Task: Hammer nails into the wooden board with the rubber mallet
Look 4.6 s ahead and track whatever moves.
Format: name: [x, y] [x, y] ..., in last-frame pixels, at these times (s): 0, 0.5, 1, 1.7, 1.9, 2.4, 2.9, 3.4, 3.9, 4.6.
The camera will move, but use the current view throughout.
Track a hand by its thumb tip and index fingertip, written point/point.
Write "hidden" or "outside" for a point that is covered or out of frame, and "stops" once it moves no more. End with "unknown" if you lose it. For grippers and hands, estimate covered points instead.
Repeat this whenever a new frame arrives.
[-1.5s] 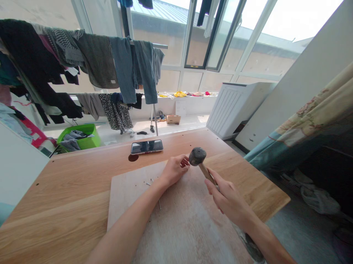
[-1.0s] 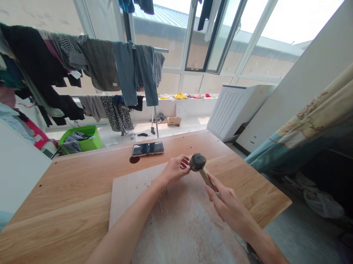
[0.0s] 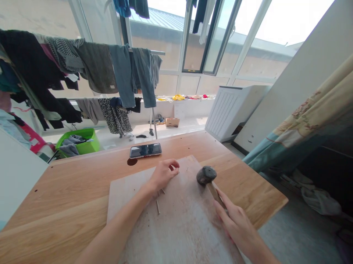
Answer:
rubber mallet with wooden handle: [210, 183] [210, 183] [195, 171] [189, 172] [190, 174] [199, 187] [199, 188] [196, 183] [182, 173] [190, 191]
left hand: [177, 170]/[179, 170] [178, 172]/[182, 172] [179, 171]/[182, 171] [178, 173]/[182, 166] [172, 177]/[175, 173] [161, 188]/[163, 188] [169, 175]/[170, 179] [170, 175]/[174, 175] [171, 176]/[173, 172] [154, 193]/[157, 187]
right hand: [217, 199]/[212, 189] [215, 199]/[211, 187] [200, 186]/[195, 176] [194, 188]/[190, 177] [196, 191]/[192, 179] [206, 206]/[203, 194] [207, 207]/[204, 194] [202, 201]/[198, 191] [187, 191]/[184, 179] [200, 209]/[197, 197]

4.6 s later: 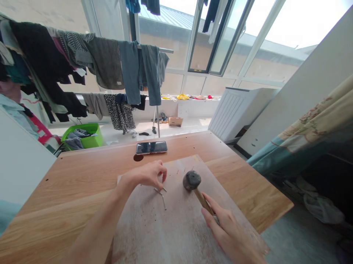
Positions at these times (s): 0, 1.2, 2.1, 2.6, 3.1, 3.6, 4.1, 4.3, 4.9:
rubber mallet with wooden handle: [196, 189] [197, 188] [183, 173] [180, 175] [187, 190] [190, 190] [190, 190] [190, 190] [179, 178]
steel nail: [163, 181] [175, 171] [170, 172] stops
steel nail: hidden hidden hidden hidden [158, 184] [162, 175] stops
left hand: [160, 189]/[163, 183] [170, 175]/[174, 178] [171, 175]/[173, 170] [169, 175]/[173, 170] [160, 179]/[153, 178] [157, 183]/[158, 186] [163, 174]/[167, 170] [164, 174]/[164, 174] [162, 177]/[164, 172]
right hand: [206, 207]/[202, 195] [205, 208]/[201, 195] [189, 188]/[185, 178] [187, 191]/[184, 180] [197, 210]/[192, 196] [198, 210]/[193, 197] [198, 210]/[195, 197] [199, 209]/[195, 198] [186, 195]/[180, 184]

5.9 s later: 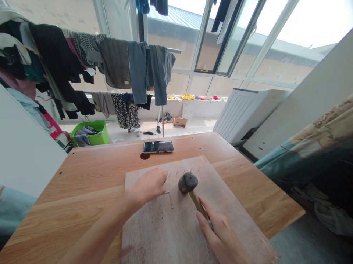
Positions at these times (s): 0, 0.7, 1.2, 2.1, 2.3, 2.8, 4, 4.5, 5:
rubber mallet with wooden handle: [191, 191] [192, 191] [192, 191] [181, 180] [173, 179] [183, 184] [188, 191] [188, 192] [180, 185]
steel nail: [166, 193] [166, 193] [166, 193] [166, 193] [166, 193] [166, 193] [155, 176] stops
left hand: [158, 186]/[161, 188] [163, 175]/[164, 175] [162, 178]/[162, 175] [163, 178]/[164, 175] [163, 178]/[165, 171] [155, 193]/[156, 187] [154, 176]/[159, 174] [154, 178]/[156, 179] [154, 179]/[157, 175]
right hand: [200, 213]/[196, 198] [201, 212]/[196, 198] [201, 210]/[196, 198] [188, 200]/[182, 188] [179, 197]/[174, 186] [189, 204]/[184, 191] [195, 211]/[191, 198] [195, 211]/[191, 198] [186, 204]/[182, 192]

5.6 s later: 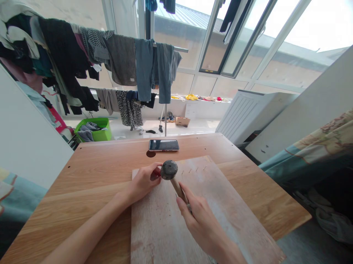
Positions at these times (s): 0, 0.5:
rubber mallet with wooden handle: [173, 179] [198, 195]
left hand: [159, 177]/[165, 169] [180, 206]/[185, 204]
right hand: [178, 197]/[173, 186] [207, 217]/[200, 204]

